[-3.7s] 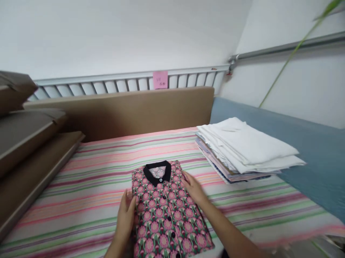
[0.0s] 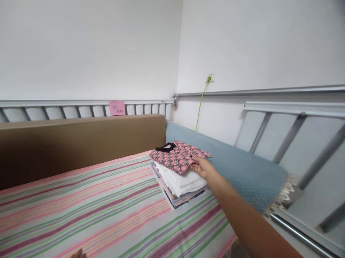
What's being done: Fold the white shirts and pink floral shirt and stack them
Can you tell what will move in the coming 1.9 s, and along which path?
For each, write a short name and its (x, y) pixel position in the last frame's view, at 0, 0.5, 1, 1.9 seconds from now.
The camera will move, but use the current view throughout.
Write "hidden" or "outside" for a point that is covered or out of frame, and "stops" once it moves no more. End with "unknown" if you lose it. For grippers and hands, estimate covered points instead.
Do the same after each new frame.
pink floral shirt with black collar: hidden (171, 144) (176, 159) (185, 163)

